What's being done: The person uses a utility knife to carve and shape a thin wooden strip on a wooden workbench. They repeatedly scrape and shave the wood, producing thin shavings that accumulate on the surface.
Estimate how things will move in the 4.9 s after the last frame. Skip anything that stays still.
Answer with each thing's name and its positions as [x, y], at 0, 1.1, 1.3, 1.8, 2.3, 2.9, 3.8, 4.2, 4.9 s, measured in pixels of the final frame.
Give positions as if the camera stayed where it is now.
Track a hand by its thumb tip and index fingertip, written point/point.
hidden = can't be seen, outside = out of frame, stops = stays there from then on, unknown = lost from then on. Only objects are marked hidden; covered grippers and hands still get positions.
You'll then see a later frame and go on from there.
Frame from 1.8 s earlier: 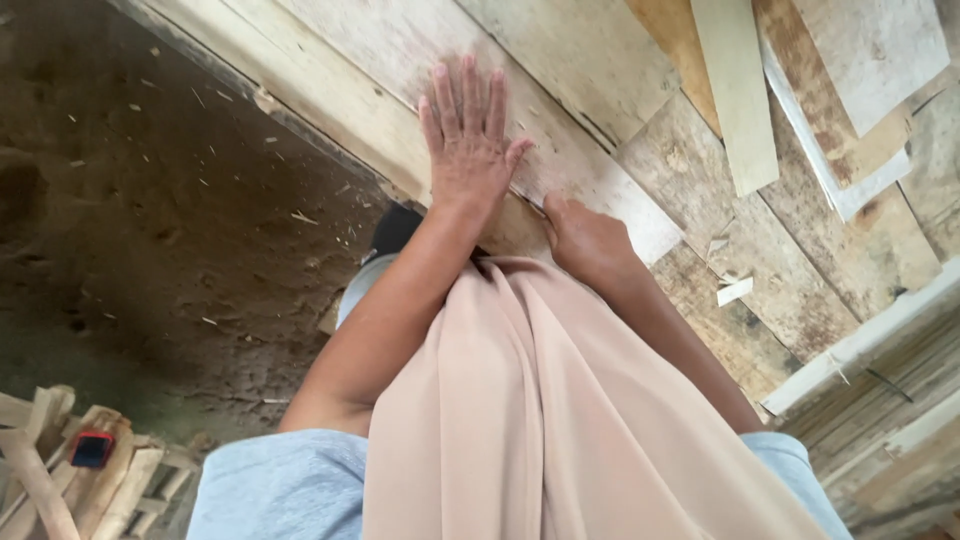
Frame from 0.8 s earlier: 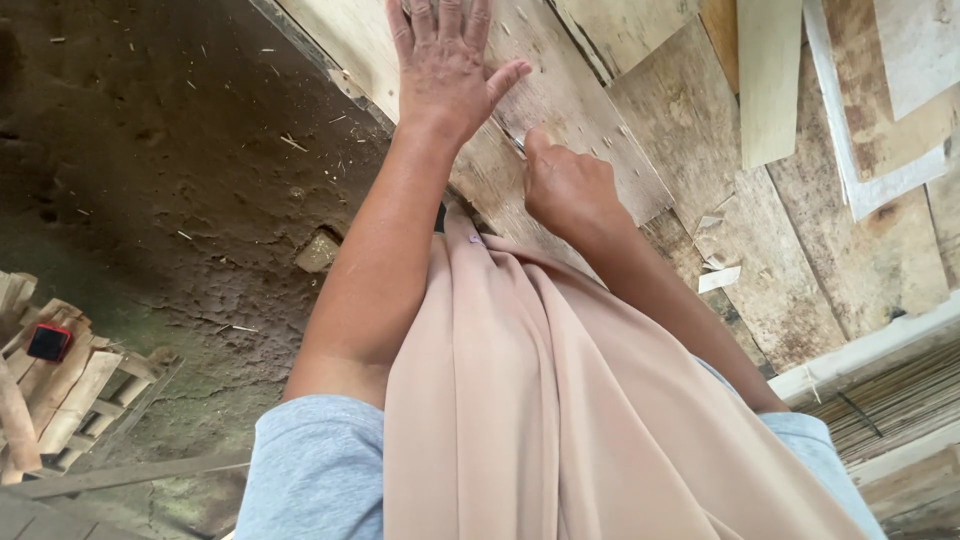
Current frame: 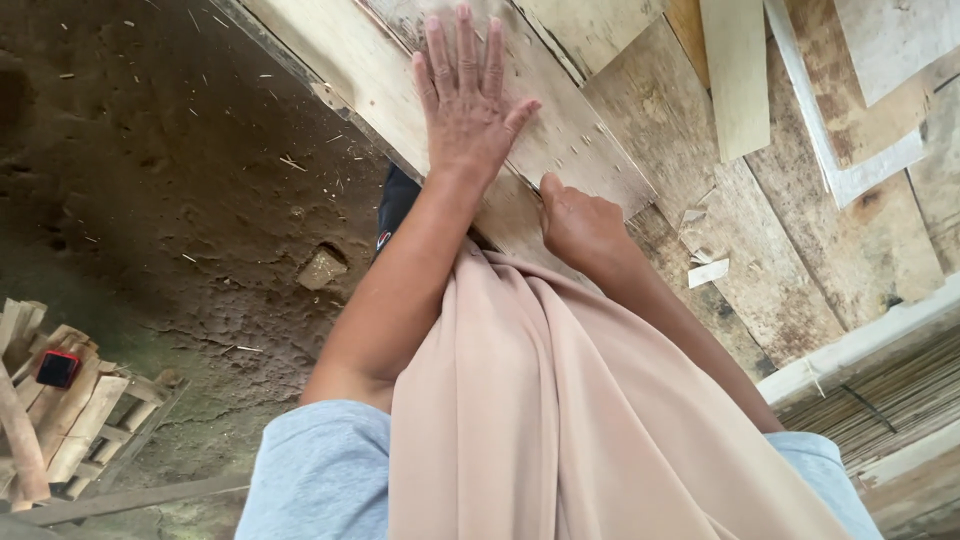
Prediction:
red utility knife: [543, 197] [568, 219] [573, 223] [538, 160] [471, 72] [422, 66] outside outside [614, 127]
long whitish veneer sheet: [518, 67] [518, 67] [518, 67] [518, 67] [518, 67] [518, 67] [518, 67] [518, 67] outside
long thin wood sliver: hidden hidden hidden [483, 131] [435, 81] [391, 41] outside outside outside
left hand: [542, 100]/[493, 25] [535, 97]/[494, 26] [518, 86]/[495, 14] [416, 91]/[456, 82] [395, 41]/[411, 47] outside outside outside [461, 79]/[486, 3]
right hand: [544, 201]/[556, 209] [593, 254]/[599, 264] [552, 229]/[567, 209] [515, 183]/[521, 190] [433, 100]/[462, 79] [400, 92]/[407, 97] [307, 5]/[332, 13] [430, 14]/[437, 36] [587, 149]/[593, 140]

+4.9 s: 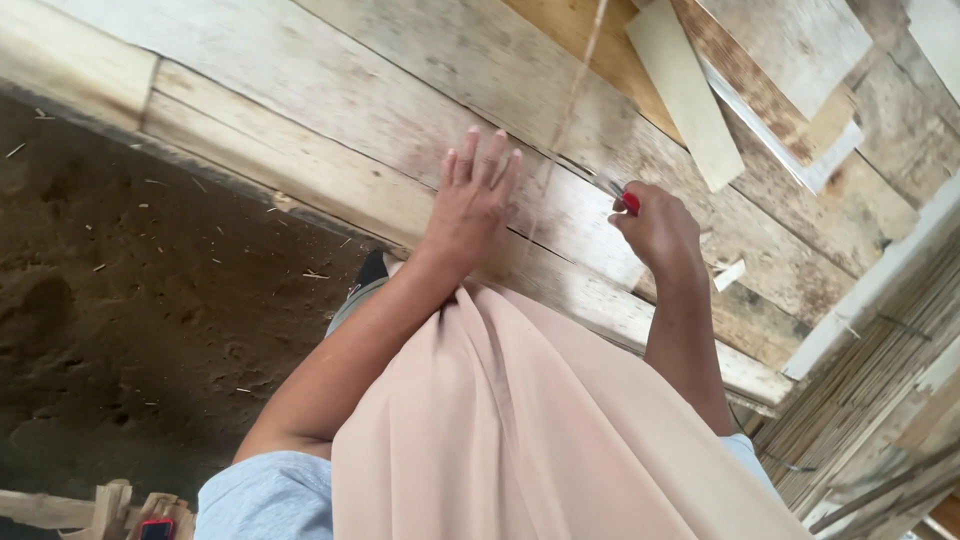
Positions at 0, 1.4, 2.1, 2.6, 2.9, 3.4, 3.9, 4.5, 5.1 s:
red utility knife: [630, 201] [667, 246] [665, 248] [622, 276] [614, 267] [628, 275] [632, 282] [648, 291] [666, 300]
long whitish veneer sheet: [300, 67] [372, 107] [392, 114] [502, 187] stops
left hand: [508, 209]/[516, 156] [584, 246]/[593, 204] [592, 257]/[609, 199] [544, 231]/[543, 212] [555, 234]/[545, 207] [551, 233]/[549, 209] [573, 237]/[567, 222] [571, 245]/[573, 217] [596, 251]/[577, 216]
right hand: [614, 223]/[615, 214] [649, 249]/[663, 229] [651, 251]/[664, 230] [594, 266]/[595, 261] [588, 264]/[589, 259] [609, 269]/[599, 263] [617, 280]/[609, 275] [641, 290]/[629, 286] [656, 298]/[642, 291]

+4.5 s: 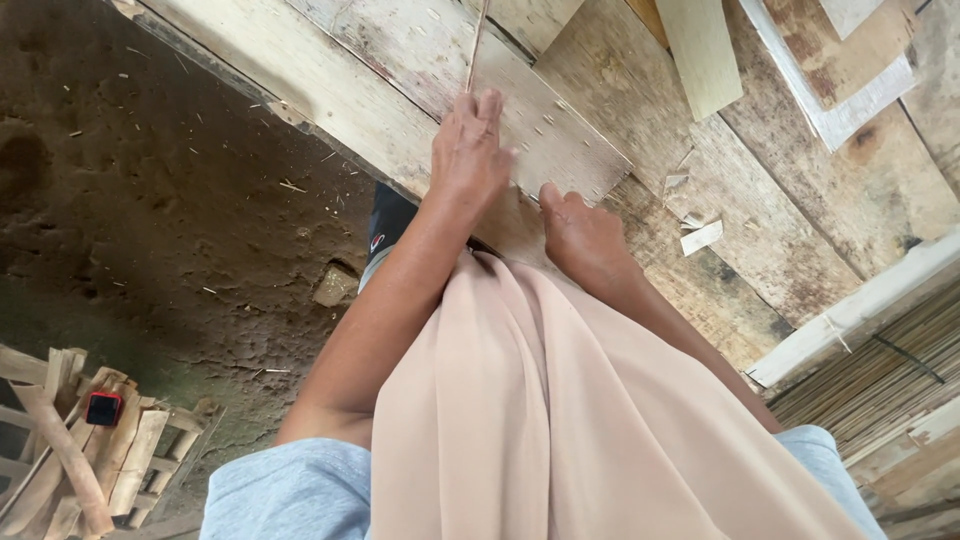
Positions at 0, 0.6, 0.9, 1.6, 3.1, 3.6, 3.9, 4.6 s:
red utility knife: [576, 225] [596, 242] [605, 252] [626, 270] [605, 266] [590, 249] [578, 230] [584, 220]
long whitish veneer sheet: [382, 23] [382, 23] [382, 23] [382, 23] [382, 23] [382, 23] [382, 23] outside
left hand: [494, 151]/[497, 112] [525, 166]/[499, 108] [526, 164]/[498, 104] [523, 165]/[494, 108] [512, 183]/[492, 105] [475, 160]/[488, 122] [474, 172]/[490, 161] [470, 184]/[491, 168]
right hand: [567, 221]/[556, 216] [584, 236]/[571, 226] [587, 242]/[577, 236] [601, 260]/[596, 254] [573, 246]/[572, 243] [574, 242]/[577, 239] [567, 231]/[571, 227] [551, 214]/[551, 206]

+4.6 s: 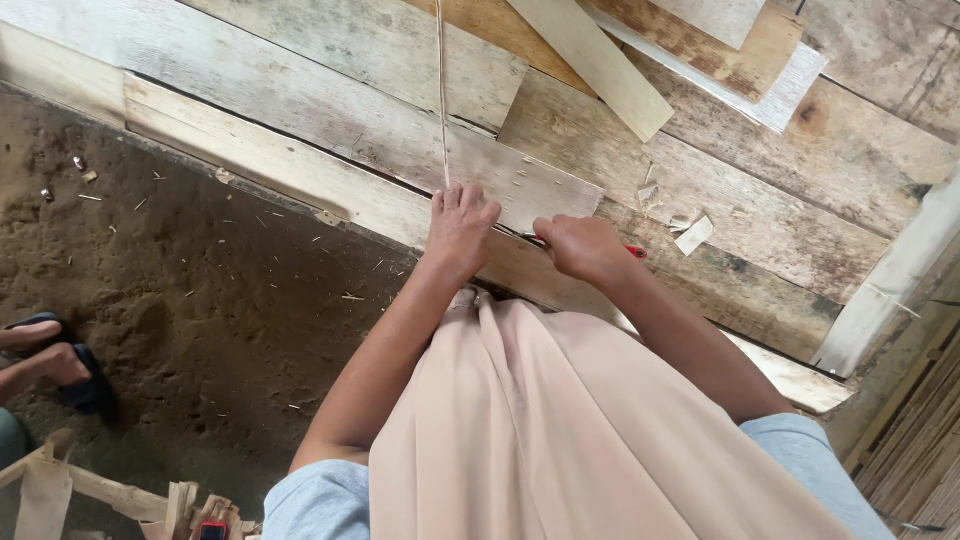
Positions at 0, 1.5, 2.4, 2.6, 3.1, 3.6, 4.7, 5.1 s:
red utility knife: [579, 245] [568, 238] [567, 239] [574, 238] [519, 216] [516, 217] [521, 161] [667, 87]
long whitish veneer sheet: [285, 96] [267, 93] [263, 88] [265, 87] [265, 88] [262, 90] [276, 89] [276, 89]
long thin wood sliver: [442, 78] [442, 78] [442, 78] [442, 78] [442, 78] [442, 78] outside outside
short thin wood sliver: hidden hidden hidden hidden [539, 248] [554, 262] [489, 132] [579, 118]
left hand: [475, 238]/[489, 221] [474, 245]/[489, 222] [481, 247]/[490, 224] [479, 245]/[490, 227] [482, 248]/[490, 233] [478, 245]/[492, 235] [457, 176]/[451, 178] [532, 200]/[531, 173]
right hand: [550, 247]/[548, 240] [546, 238]/[534, 234] [539, 239]/[533, 236] [549, 234]/[544, 232] [502, 235]/[520, 229] [507, 237]/[517, 230] [487, 161]/[498, 161] [623, 104]/[648, 83]

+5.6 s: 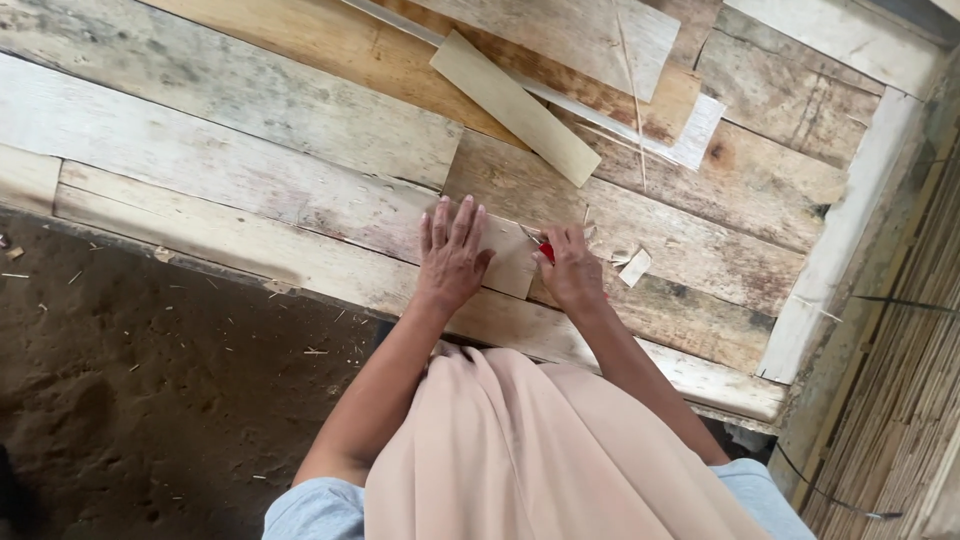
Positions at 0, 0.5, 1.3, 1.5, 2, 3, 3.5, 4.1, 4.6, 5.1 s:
red utility knife: [547, 251] [550, 247] [534, 248] [533, 243] [532, 244] [549, 241] [574, 230] [553, 229] [471, 278] [474, 270]
left hand: [492, 254]/[482, 209] [492, 254]/[481, 209] [485, 264]/[442, 206] [476, 260]/[441, 209] [472, 269]/[442, 208] [473, 270]/[440, 203] [472, 267]/[440, 204] [423, 256]/[422, 225] [393, 269]/[420, 227] [382, 271]/[410, 230]
right hand: [534, 256]/[543, 236] [533, 261]/[544, 237] [521, 258]/[525, 228] [520, 258]/[525, 229] [521, 261]/[525, 234] [530, 255]/[537, 236] [563, 245]/[560, 234] [543, 246]/[552, 233] [470, 299]/[465, 280] [466, 280]/[472, 272]

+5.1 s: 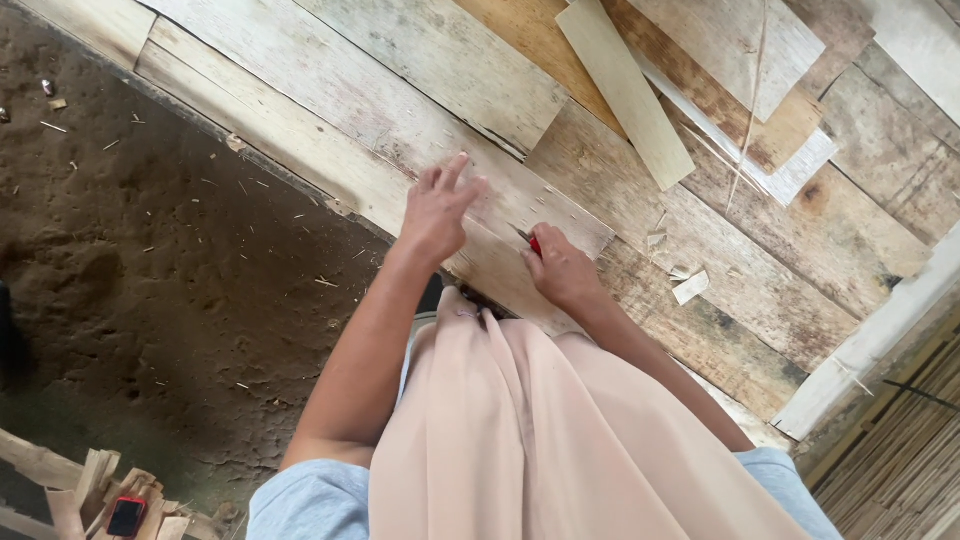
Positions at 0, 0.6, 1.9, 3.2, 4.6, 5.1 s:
red utility knife: [537, 246] [516, 231] [477, 208] [562, 218] [570, 247] [563, 208]
left hand: [447, 221]/[485, 188] [444, 176]/[458, 166] [429, 155]/[410, 108] [511, 216]/[511, 160] [516, 229]/[510, 161] [518, 229]/[509, 160]
right hand: [527, 254]/[534, 247] [481, 222]/[486, 214] [454, 204]/[458, 195] [548, 228]/[559, 201] [550, 240]/[557, 202] [553, 207]/[558, 186]

